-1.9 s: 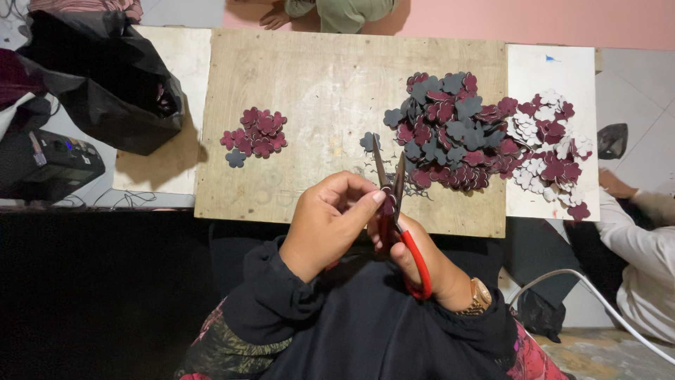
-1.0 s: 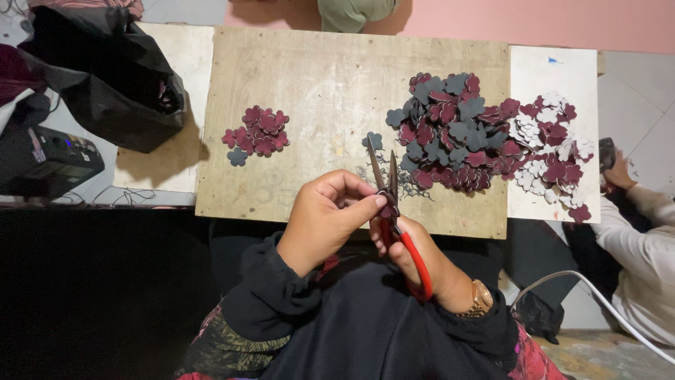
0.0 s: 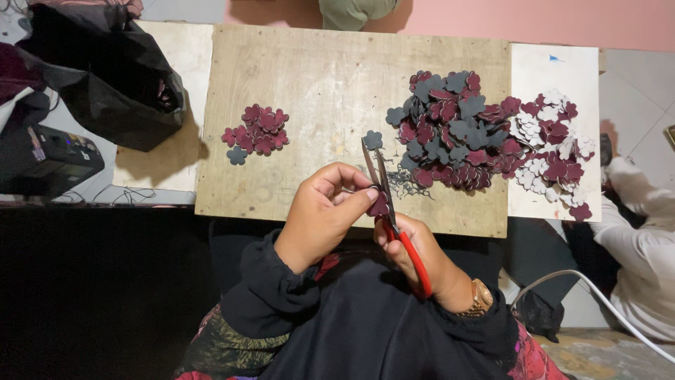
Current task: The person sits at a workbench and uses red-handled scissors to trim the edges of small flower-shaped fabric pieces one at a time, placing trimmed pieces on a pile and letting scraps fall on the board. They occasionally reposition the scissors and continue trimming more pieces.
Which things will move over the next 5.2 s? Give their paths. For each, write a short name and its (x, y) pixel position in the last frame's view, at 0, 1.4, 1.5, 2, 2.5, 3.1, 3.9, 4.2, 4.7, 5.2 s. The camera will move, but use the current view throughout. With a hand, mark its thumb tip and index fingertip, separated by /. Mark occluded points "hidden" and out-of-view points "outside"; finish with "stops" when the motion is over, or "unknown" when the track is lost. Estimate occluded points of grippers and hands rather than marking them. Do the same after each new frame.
red-handled scissors: (390, 217) (346, 156) (341, 148) (281, 125) (270, 102) (269, 86) (304, 97) (318, 126) (344, 134) (356, 146)
maroon fabric flower: (378, 202) (316, 122) (307, 115) (253, 87) (250, 66) (248, 51) (287, 65) (301, 96) (335, 114) (344, 127)
left hand: (368, 193)/(365, 186) (314, 127)/(318, 119) (307, 122)/(308, 106) (250, 90)/(247, 73) (245, 68)/(246, 63) (238, 52)/(234, 48) (283, 69)/(283, 62) (296, 92)/(298, 88) (327, 116)/(326, 111) (336, 129)/(335, 124)
right hand: (391, 247)/(381, 243) (336, 175)/(338, 180) (327, 168)/(329, 173) (268, 142)/(274, 151) (258, 115)/(265, 131) (253, 97)/(272, 123) (295, 113)/(292, 127) (314, 144)/(305, 147) (343, 156)/(325, 153) (352, 170)/(336, 166)

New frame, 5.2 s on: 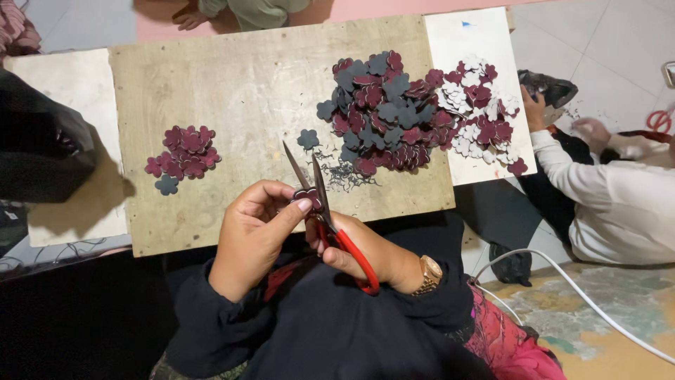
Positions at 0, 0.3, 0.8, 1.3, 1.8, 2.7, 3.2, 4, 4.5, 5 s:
red-handled scissors: (325, 220) (331, 219) (343, 212) (353, 216) (355, 226) (347, 241) (350, 243) (349, 246) (349, 248) (355, 251)
maroon fabric flower: (308, 201) (313, 199) (322, 194) (330, 195) (341, 205) (335, 225) (332, 227) (330, 230) (326, 231) (340, 234)
left hand: (301, 205)/(299, 199) (309, 202)/(305, 196) (318, 198)/(315, 189) (323, 198)/(323, 191) (332, 210)/(331, 207) (332, 227)/(329, 224) (329, 231)/(325, 224) (321, 232)/(322, 225) (320, 235)/(320, 225) (332, 238)/(330, 228)
right hand: (327, 258)/(309, 237) (331, 255)/(316, 237) (346, 248)/(328, 234) (358, 251)/(333, 229) (364, 267)/(335, 241) (351, 275)/(329, 249) (354, 279)/(326, 252) (355, 286)/(323, 253) (355, 291)/(320, 253) (361, 293)/(324, 238)

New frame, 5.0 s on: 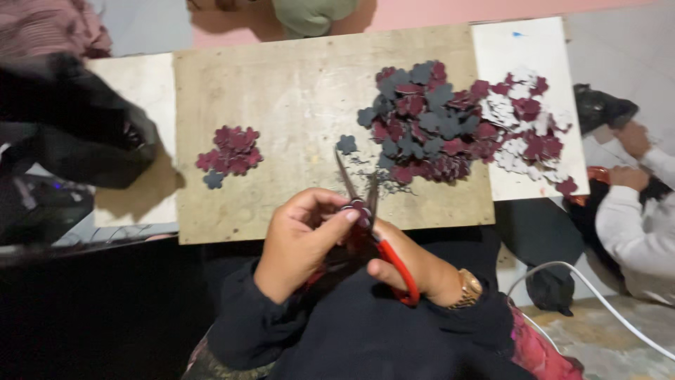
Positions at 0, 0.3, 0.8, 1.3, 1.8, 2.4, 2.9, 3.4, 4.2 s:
red-handled scissors: (371, 229) (371, 232) (371, 235) (371, 235) (375, 231) (373, 230) (373, 226) (384, 222) (375, 238)
maroon fabric flower: (358, 213) (359, 217) (361, 220) (360, 219) (360, 216) (360, 212) (360, 210) (351, 207) (343, 209)
left hand: (349, 216)/(348, 206) (353, 219)/(351, 209) (356, 223)/(348, 221) (354, 220)/(347, 219) (351, 218)/(347, 210) (352, 210)/(350, 206) (352, 209)/(348, 204) (347, 208)/(344, 198) (341, 209)/(342, 198)
right hand: (374, 269)/(341, 217) (371, 271)/(341, 227) (375, 270)/(345, 227) (376, 265)/(351, 247) (385, 261)/(356, 248) (382, 262)/(358, 251) (379, 254)/(361, 251) (387, 247)/(366, 239) (374, 276)/(360, 254)

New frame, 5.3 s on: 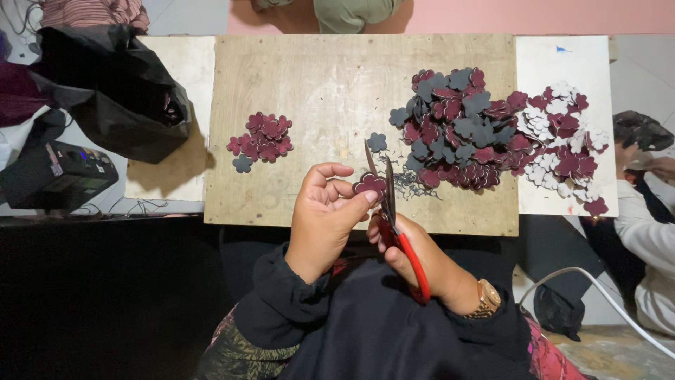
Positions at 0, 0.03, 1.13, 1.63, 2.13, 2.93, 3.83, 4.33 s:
maroon fabric flower: (369, 188) (370, 188) (366, 189) (363, 189) (373, 194) (383, 202) (379, 206) (373, 204)
left hand: (369, 195)/(351, 171) (370, 195)/(351, 171) (364, 194)/(347, 164) (358, 193)/(342, 164) (369, 199)/(355, 174) (375, 207)/(373, 196) (372, 203)/(370, 196) (371, 200)/(363, 184)
right hand: (389, 256)/(372, 234) (389, 257)/(372, 234) (398, 253)/(391, 250) (391, 253)/(384, 254) (399, 252)/(379, 246) (409, 252)/(375, 233) (398, 257)/(374, 244) (399, 252)/(378, 243)

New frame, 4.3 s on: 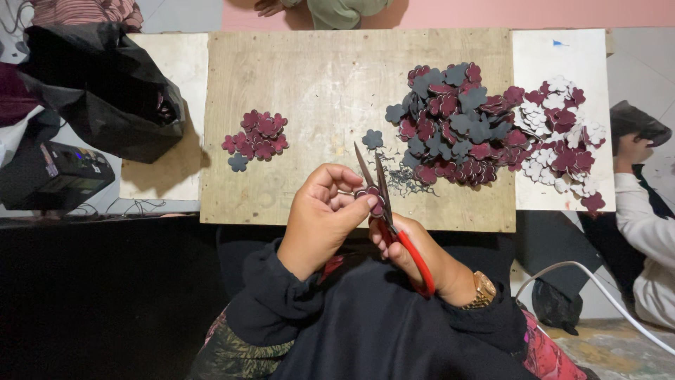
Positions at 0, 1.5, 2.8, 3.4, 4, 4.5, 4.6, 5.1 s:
maroon fabric flower: (369, 202) (371, 194) (372, 191) (361, 189) (353, 186) stops
left hand: (368, 198)/(359, 182) (364, 192)/(354, 169) (366, 187)/(353, 163) (358, 186)/(347, 159) (358, 188)/(347, 155) (358, 188)/(344, 155) (357, 188)/(343, 155) (355, 188)/(347, 177)
right hand: (396, 250)/(375, 241) (391, 244)/(381, 242) (389, 235)/(375, 236) (386, 237)/(380, 241) (386, 241)/(371, 236) (382, 241)/(375, 240) stops

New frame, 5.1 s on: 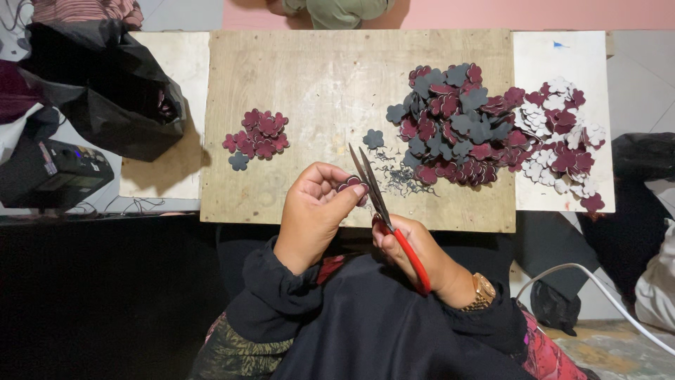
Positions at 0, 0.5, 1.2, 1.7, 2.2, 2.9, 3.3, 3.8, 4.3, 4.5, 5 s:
maroon fabric flower: (353, 190) (353, 187) (357, 184) (365, 184) (364, 184) (358, 191) (363, 196) (378, 200) (381, 203) stops
left hand: (358, 190)/(350, 179) (356, 190)/(354, 175) (354, 188)/(355, 171) (362, 192)/(348, 166) (362, 191)/(347, 167) (354, 196)/(341, 174) (359, 200)/(352, 184) (371, 204)/(373, 198) (374, 205)/(373, 196) (377, 209)/(377, 208) (378, 209)/(377, 211)
right hand: (384, 239)/(381, 246) (382, 248)/(373, 243) (378, 255)/(365, 237) (384, 250)/(367, 237) (391, 249)/(375, 243) (380, 255)/(375, 249) (390, 255)/(373, 248) (402, 253)/(368, 232) (403, 255)/(369, 232) (400, 257)/(369, 235) (396, 253)/(371, 239)

